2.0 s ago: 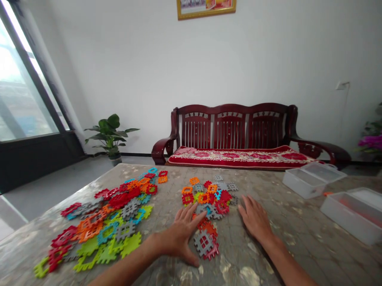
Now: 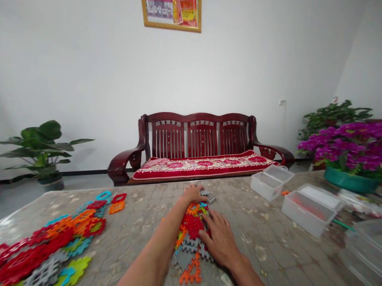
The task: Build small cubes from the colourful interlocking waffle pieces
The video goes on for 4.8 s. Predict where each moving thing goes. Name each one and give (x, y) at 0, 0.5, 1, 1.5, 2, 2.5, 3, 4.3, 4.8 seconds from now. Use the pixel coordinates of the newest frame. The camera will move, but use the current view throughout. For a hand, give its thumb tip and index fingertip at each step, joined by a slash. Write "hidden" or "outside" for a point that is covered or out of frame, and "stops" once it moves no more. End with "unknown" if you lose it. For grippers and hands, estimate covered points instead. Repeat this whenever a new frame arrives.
heap of colourful waffle pieces: (192, 229) (186, 239) (186, 239) (186, 239) (189, 243) (185, 240) stops
small grey waffle piece: hidden (195, 199) (197, 201) (190, 223) hidden hidden hidden hidden hidden
left hand: (207, 201)/(203, 190) (193, 210)/(197, 195) (203, 211)/(200, 197) (193, 213)/(195, 206) (184, 232)/(183, 216) (63, 246)/(58, 236) (102, 243)/(101, 235) (144, 249)/(148, 229) (168, 208)/(166, 189)
right hand: (201, 231)/(202, 215) (204, 227)/(202, 218) (207, 222)/(206, 214) (210, 222)/(208, 216) (211, 221)/(209, 217) (212, 222)/(210, 218) stops

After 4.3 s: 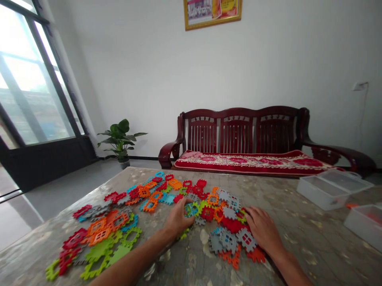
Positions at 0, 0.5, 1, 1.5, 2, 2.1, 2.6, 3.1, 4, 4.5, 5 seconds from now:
heap of colourful waffle pieces: (227, 221) (227, 221) (227, 221) (227, 221) (227, 221) (227, 221) (227, 221) (227, 221) (212, 220) (214, 227) (214, 227)
left hand: (191, 217)/(193, 204) (206, 192)/(204, 177) (206, 190)/(209, 189) (195, 181)/(194, 180) (189, 179)/(186, 181) (181, 176)/(178, 174) (172, 177)/(168, 176) (182, 189)/(177, 185) (208, 185)/(207, 183) (222, 197)/(219, 189) (231, 182)/(228, 187)

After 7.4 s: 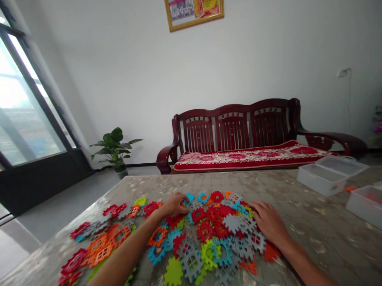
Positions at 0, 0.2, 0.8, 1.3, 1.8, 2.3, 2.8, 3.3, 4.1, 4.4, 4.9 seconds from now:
heap of colourful waffle pieces: (215, 230) (212, 231) (219, 234) (219, 234) (219, 234) (220, 235) (221, 233) (233, 223) (239, 221) (241, 217) (236, 211)
lime green solid square piece: (174, 273) (174, 273) (174, 273) (174, 273) (174, 273) (174, 273) outside hidden hidden (221, 258) (221, 258)
left hand: (186, 212)/(188, 203) (190, 209)/(192, 205) (211, 193)/(208, 185) (216, 199)/(216, 189) (158, 231)/(156, 221) (192, 216)/(190, 208) outside/(188, 235) (205, 234)/(211, 220) (223, 231)/(229, 220) (220, 189)/(220, 193) (230, 187)/(225, 177)
right hand: (255, 212)/(248, 206) (255, 211)/(248, 206) (254, 211)/(247, 206) (255, 211)/(248, 205) (255, 212)/(248, 205) (255, 211)/(249, 206) (250, 209)/(245, 201) (245, 213)/(243, 201) (245, 210)/(241, 202) (262, 200)/(255, 197) (252, 205)/(249, 195)

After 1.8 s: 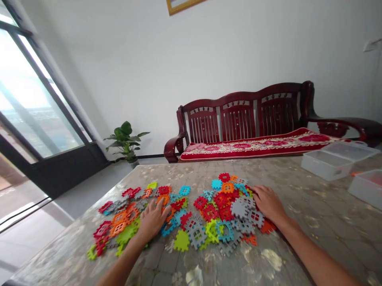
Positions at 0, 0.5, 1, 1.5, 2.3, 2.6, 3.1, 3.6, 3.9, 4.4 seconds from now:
heap of colourful waffle pieces: (222, 213) (222, 212) (222, 210) (233, 202) (237, 199) (239, 195) (235, 192) stops
lime green solid square piece: (182, 241) (182, 241) (207, 250) hidden hidden (208, 224) stops
orange window piece: hidden hidden hidden hidden (229, 167) (229, 167) (230, 166) (226, 171) (221, 180) (221, 180)
left hand: (168, 209)/(166, 201) (197, 197)/(195, 190) (198, 259)/(194, 212) (209, 212)/(214, 200) (224, 209)/(230, 200) (222, 174)/(223, 178) (233, 173)/(228, 165) (224, 180)/(224, 173) (222, 178)/(221, 176) (261, 181)/(254, 168)
right hand: (255, 194)/(250, 189) (255, 194)/(250, 189) (250, 191)/(246, 185) (245, 194)/(245, 185) (245, 192)/(242, 186) (262, 184)/(256, 182) (253, 188)/(251, 180) (248, 191)/(246, 185) (249, 190)/(246, 185) (250, 190)/(247, 188)

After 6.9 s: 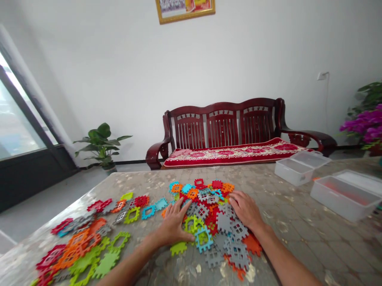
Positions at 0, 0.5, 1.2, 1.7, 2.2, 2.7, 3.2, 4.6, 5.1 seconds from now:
heap of colourful waffle pieces: (212, 218) (221, 215) (205, 213) stops
red triangular piece: hidden (44, 282) (44, 282) (44, 282) (62, 272) (77, 264) stops
left hand: (194, 244)/(191, 202) (206, 216)/(203, 193) (151, 203)/(146, 196) (182, 199)/(183, 186) (88, 221)/(84, 216) (124, 218)/(119, 215) (165, 204)/(162, 197) (180, 187)/(178, 183) (184, 184)/(187, 172)
right hand: (232, 198)/(228, 196) (244, 193)/(239, 192) (243, 195)/(239, 195) (242, 196)/(239, 196) stops

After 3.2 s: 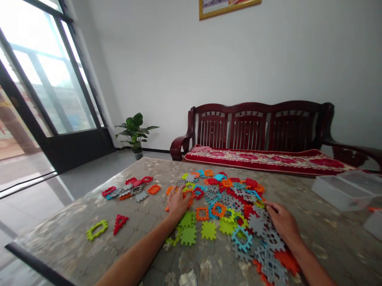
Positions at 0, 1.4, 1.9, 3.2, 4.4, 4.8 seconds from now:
left hand: (188, 194)/(185, 187) (202, 181)/(200, 177) (206, 179)/(210, 168) (214, 179)/(213, 174) (187, 183)/(185, 181) (178, 179)/(177, 174)

